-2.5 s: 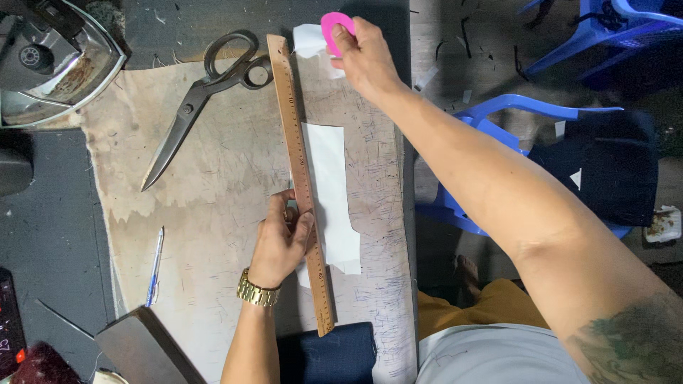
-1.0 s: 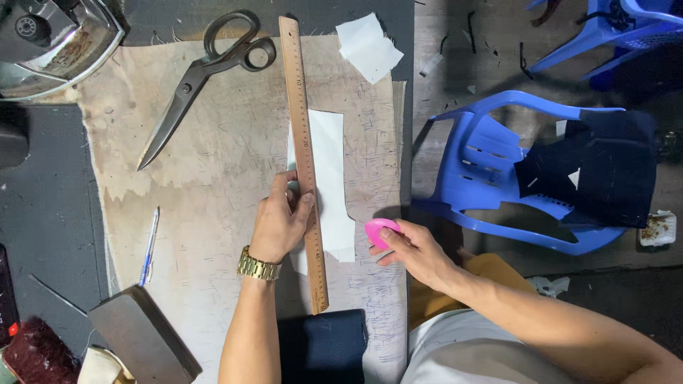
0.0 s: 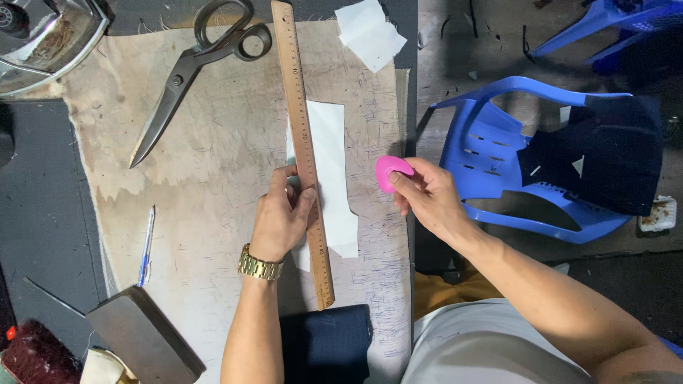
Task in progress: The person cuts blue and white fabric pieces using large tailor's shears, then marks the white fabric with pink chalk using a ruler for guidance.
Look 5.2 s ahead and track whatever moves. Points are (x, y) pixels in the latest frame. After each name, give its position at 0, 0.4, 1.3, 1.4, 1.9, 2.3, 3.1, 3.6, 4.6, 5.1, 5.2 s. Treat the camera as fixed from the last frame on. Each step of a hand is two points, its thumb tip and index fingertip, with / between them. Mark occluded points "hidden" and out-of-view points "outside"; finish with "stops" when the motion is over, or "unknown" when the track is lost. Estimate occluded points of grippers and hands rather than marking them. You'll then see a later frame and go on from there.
pink tailor's chalk: (393, 173) (355, 121) (336, 108) (330, 107) (315, 100) (321, 162) (365, 292) (350, 287) outside hidden hidden
wooden ruler: (304, 156) (303, 156) (303, 157) (303, 157) (300, 153) (300, 151) (299, 158) (224, 287) (222, 298) stops
left hand: (306, 192)/(299, 173) (306, 192)/(298, 172) (306, 193)/(298, 173) (306, 192)/(298, 172) (305, 193)/(296, 174) (305, 193)/(296, 173) (299, 197)/(291, 173) (218, 317)/(212, 298) outside unknown
right hand: (391, 177)/(388, 174) (356, 119)/(352, 122) (333, 107)/(339, 90) (330, 102)/(337, 86) (310, 98)/(314, 87) (312, 160)/(312, 151) (363, 297)/(368, 293) (356, 288)/(353, 284) outside outside outside

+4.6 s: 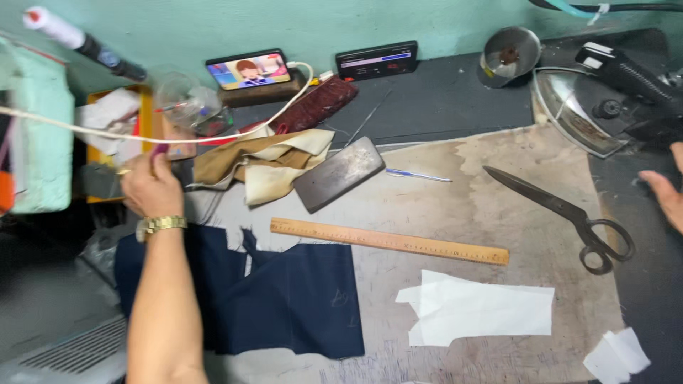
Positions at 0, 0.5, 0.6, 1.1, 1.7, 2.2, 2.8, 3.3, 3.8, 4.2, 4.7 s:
large tailor's shears: (569, 211) (569, 211) (569, 211) (569, 211) (606, 243) (675, 316) (622, 297) (626, 300) (588, 300) (583, 299) (559, 298)
right hand: (642, 169)/(635, 166) (638, 135)/(682, 99) (647, 127)/(679, 99) (617, 209)/(620, 210) (635, 296)/(640, 291) outside outside/(669, 325) outside/(682, 331) (657, 355)/(634, 328) (655, 354)/(619, 325) (622, 352)/(613, 324)

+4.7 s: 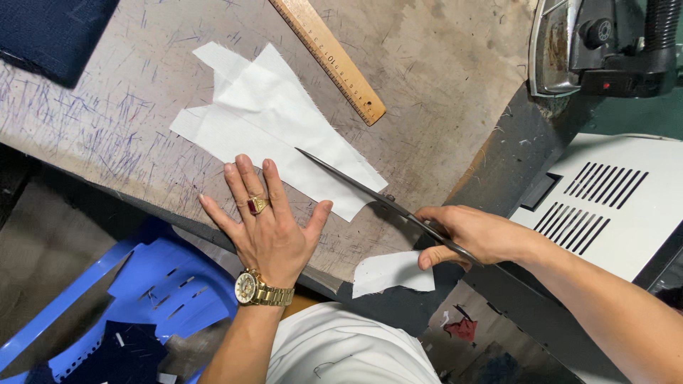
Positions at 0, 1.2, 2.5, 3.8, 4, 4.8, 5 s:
large tailor's shears: (390, 204) (345, 181) (343, 105) (254, 276) (225, 268) (243, 314) (322, 337)
tiny white fabric offcut: hidden hidden hidden hidden (180, 129) (197, 185) (228, 278)
left hand: (330, 198)/(266, 162) (328, 195)/(264, 160) (327, 199)/(262, 163) (196, 148)/(191, 115) (198, 146)/(196, 125) (167, 196)/(190, 183) (171, 287)/(186, 283)
right hand: (416, 264)/(419, 243) (370, 241)/(370, 217) (399, 164)/(385, 127) (270, 334)/(248, 328) (226, 332)/(222, 329) (232, 380)/(245, 366) outside/(293, 372)

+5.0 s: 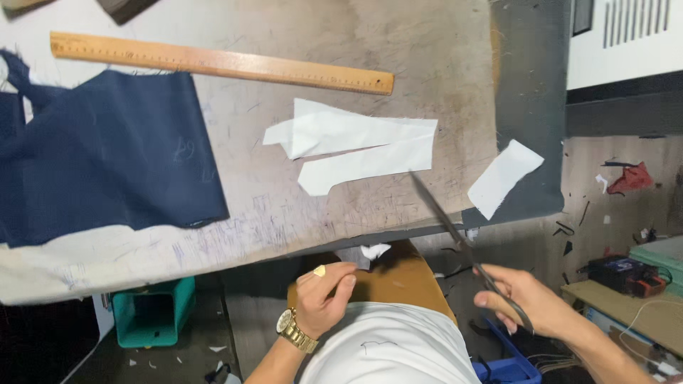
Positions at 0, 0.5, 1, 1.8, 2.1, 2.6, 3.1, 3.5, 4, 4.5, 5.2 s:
large tailor's shears: (465, 250) (498, 42) (480, 26) stops
tapered white fabric piece: (345, 132) (345, 132) (345, 132) (260, 68) (328, 125) (349, 166) (347, 165) (347, 166) (346, 164) (339, 163) (350, 173)
white fabric strip: (363, 165) (379, 155) outside outside outside outside outside outside outside outside outside
left hand: (349, 275)/(355, 270) (347, 172)/(335, 178) (237, 36)/(219, 14) (256, 69)/(208, 24) (299, 149)/(295, 145) (282, 178)/(274, 183) (282, 182)/(275, 190) (284, 192)/(278, 193) (275, 182)/(271, 184) (245, 150)/(243, 153) (170, 68)/(173, 85)
right hand: (471, 298)/(466, 288) (501, 103)/(507, 79) (530, 99)/(537, 87) (266, 78)/(261, 52) (354, 109)/(363, 106) (415, 147)/(431, 136) (386, 137)/(397, 118) (386, 137)/(381, 115) (389, 138)/(385, 115) (397, 137)/(403, 115) (320, 99)/(322, 102)

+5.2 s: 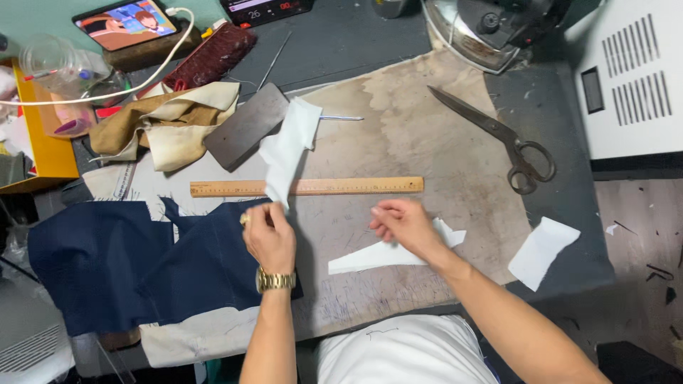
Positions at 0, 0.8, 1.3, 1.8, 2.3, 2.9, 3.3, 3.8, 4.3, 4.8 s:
white fabric strip: (290, 149) (372, 219) (373, 220) (388, 244) stops
left hand: (275, 202)/(276, 212) (330, 241)/(323, 247) (333, 233)/(324, 236) (345, 255)/(342, 252) (346, 261)/(344, 264) (346, 261)/(342, 267) stops
right hand: (376, 210)/(377, 206) (405, 210)/(413, 191) (411, 205)/(406, 186) (433, 229)/(423, 206) (433, 233)/(428, 215) (431, 234)/(428, 213) (440, 231)/(435, 215) (430, 237)/(432, 216) (434, 235)/(435, 214) (434, 235)/(438, 213)

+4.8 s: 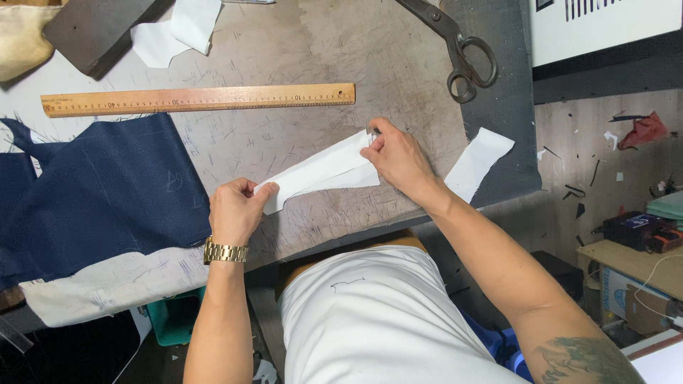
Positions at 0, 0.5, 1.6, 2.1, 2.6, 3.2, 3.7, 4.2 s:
left hand: (271, 187)/(260, 197) (270, 189)/(263, 197) (274, 188)/(263, 195) (274, 188)/(263, 195) (272, 190)/(244, 186) (377, 179)/(372, 182) (379, 181)/(373, 181) (327, 181)/(325, 180)
right hand: (366, 153)/(370, 127) (366, 151)/(371, 128) (392, 143)/(393, 133) (389, 150)/(387, 140) (382, 151)/(386, 143) (379, 143)/(385, 134) (386, 138)/(388, 129) (393, 136)/(389, 133)

